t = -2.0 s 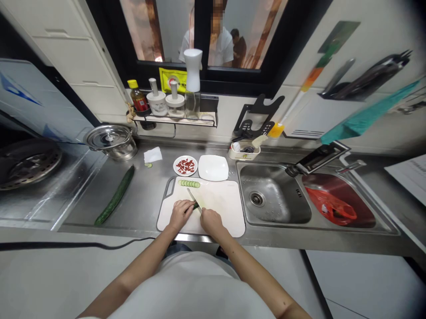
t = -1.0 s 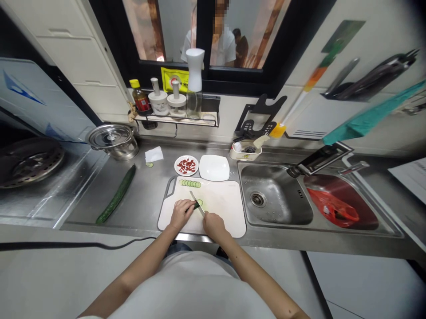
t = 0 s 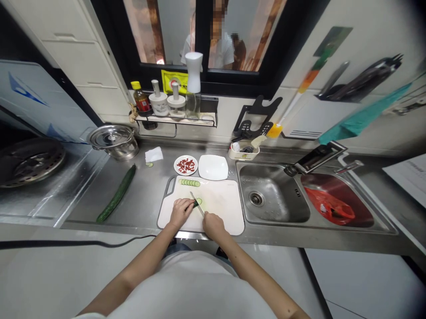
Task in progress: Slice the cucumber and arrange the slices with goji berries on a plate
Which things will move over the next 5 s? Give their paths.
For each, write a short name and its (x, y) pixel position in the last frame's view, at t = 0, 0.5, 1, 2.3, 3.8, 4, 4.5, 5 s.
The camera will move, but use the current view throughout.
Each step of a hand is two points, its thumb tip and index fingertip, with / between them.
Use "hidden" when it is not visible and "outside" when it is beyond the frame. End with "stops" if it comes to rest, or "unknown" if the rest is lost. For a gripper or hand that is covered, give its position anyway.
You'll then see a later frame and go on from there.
kitchen knife: (199, 206) (195, 199) (195, 199) (215, 202) (212, 218) stops
short cucumber piece: (194, 204) (193, 204) (191, 205) (170, 186) stops
right hand: (207, 218)/(205, 218) (203, 210)/(201, 210) (202, 211)/(200, 210) (221, 213)/(221, 215) (220, 226)/(220, 228) (221, 227)/(220, 227) stops

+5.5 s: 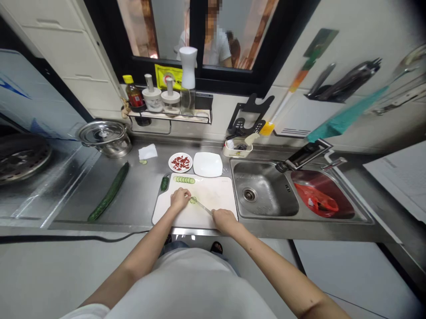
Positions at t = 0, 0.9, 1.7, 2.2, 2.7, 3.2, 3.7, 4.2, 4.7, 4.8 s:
kitchen knife: (206, 208) (206, 209) (218, 209) (219, 206) (218, 206) (217, 206) (217, 204) (217, 201) (208, 206) (207, 208)
cucumber slice: (193, 200) (193, 200) (194, 199) (189, 195) (176, 185) stops
cucumber slice: hidden hidden hidden hidden hidden hidden (193, 181) (193, 181) (190, 196) (190, 197)
left hand: (189, 197)/(189, 197) (189, 196)/(189, 196) (193, 199)/(192, 197) (186, 194)/(186, 193) (173, 185)/(174, 185) (172, 185)/(174, 187) (191, 182)/(191, 178) (190, 181)/(192, 180) (187, 195)/(189, 192) (187, 196)/(189, 193)
right hand: (217, 216)/(214, 217) (216, 216)/(214, 218) (225, 218)/(224, 220) (225, 215)/(224, 217) (223, 214)/(223, 217) (223, 214)/(223, 217) (223, 212)/(223, 216) (222, 210)/(223, 213) (216, 213)/(216, 216) (214, 215)/(215, 217)

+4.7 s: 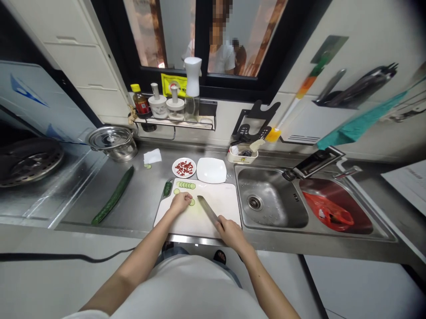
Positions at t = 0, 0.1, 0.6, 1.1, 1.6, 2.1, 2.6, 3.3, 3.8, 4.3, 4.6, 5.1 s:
kitchen knife: (210, 214) (209, 216) (206, 219) (205, 219) (203, 218) (202, 216) (202, 215) (202, 212) stops
right hand: (218, 222)/(218, 225) (216, 224)/(217, 226) (213, 227)/(213, 227) (214, 229)/(212, 228) (213, 229)/(210, 227) (212, 226)/(208, 224) (211, 224)/(208, 223) (214, 221)/(209, 219) stops

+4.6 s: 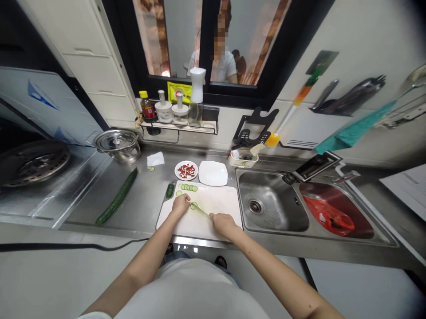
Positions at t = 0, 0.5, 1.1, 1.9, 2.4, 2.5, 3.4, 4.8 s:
kitchen knife: (204, 213) (205, 214) (215, 216) (217, 215) (216, 215) (216, 215) (218, 212) (213, 215)
cucumber slice: (194, 206) (194, 206) (194, 205) (184, 199) (180, 195) (180, 195) hidden hidden
cucumber slice: hidden hidden hidden hidden hidden hidden (194, 188) (193, 203)
left hand: (189, 203)/(189, 200) (189, 203)/(189, 200) (191, 205)/(192, 202) (182, 198)/(182, 197) (177, 195)/(179, 195) (177, 195)/(178, 194) (191, 193)/(190, 188) (192, 197)/(194, 197)
right hand: (215, 219)/(212, 219) (217, 221)/(213, 221) (222, 224)/(222, 225) (223, 224)/(223, 226) (222, 224)/(222, 227) (222, 224)/(222, 227) (224, 223)/(223, 220) (221, 226)/(219, 223)

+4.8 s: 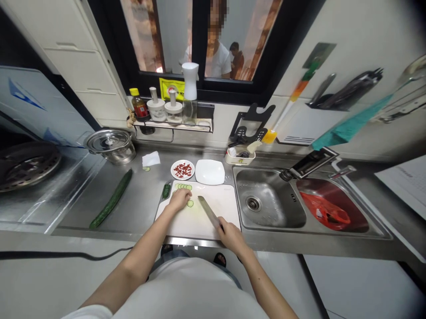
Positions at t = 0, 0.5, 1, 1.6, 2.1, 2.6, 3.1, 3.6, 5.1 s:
kitchen knife: (211, 214) (205, 219) (204, 218) (203, 216) (202, 216) (202, 216) (201, 215) (201, 212) (205, 217)
right hand: (219, 226)/(217, 223) (216, 231)/(212, 227) (216, 232)/(211, 226) (213, 228)/(209, 224) (213, 228)/(208, 223) (213, 227)/(208, 223) (213, 226)/(208, 223) (216, 224)/(210, 221) (216, 228)/(212, 225)

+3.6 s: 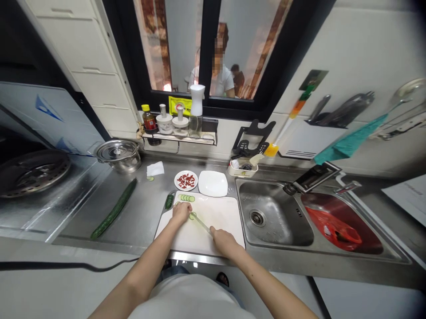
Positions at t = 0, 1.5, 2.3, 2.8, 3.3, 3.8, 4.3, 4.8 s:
kitchen knife: (204, 225) (207, 231) (215, 232) stops
cucumber slice: (192, 215) (193, 216) (194, 216) (180, 212) (177, 211) hidden hidden hidden
cucumber slice: hidden hidden (192, 199) (192, 199) (192, 199) (192, 199) (192, 198) (195, 211)
left hand: (188, 211)/(190, 210) (188, 210)/(190, 211) (190, 214)/(191, 214) (177, 211)/(177, 211) (173, 209)/(175, 209) (182, 205)/(183, 203) (191, 199)/(191, 197) (192, 210)/(193, 207)
right hand: (219, 239)/(212, 235) (219, 243)/(214, 240) (223, 244)/(220, 245) (222, 242)/(220, 241) (222, 241)/(219, 240) (223, 241)/(221, 241) stops

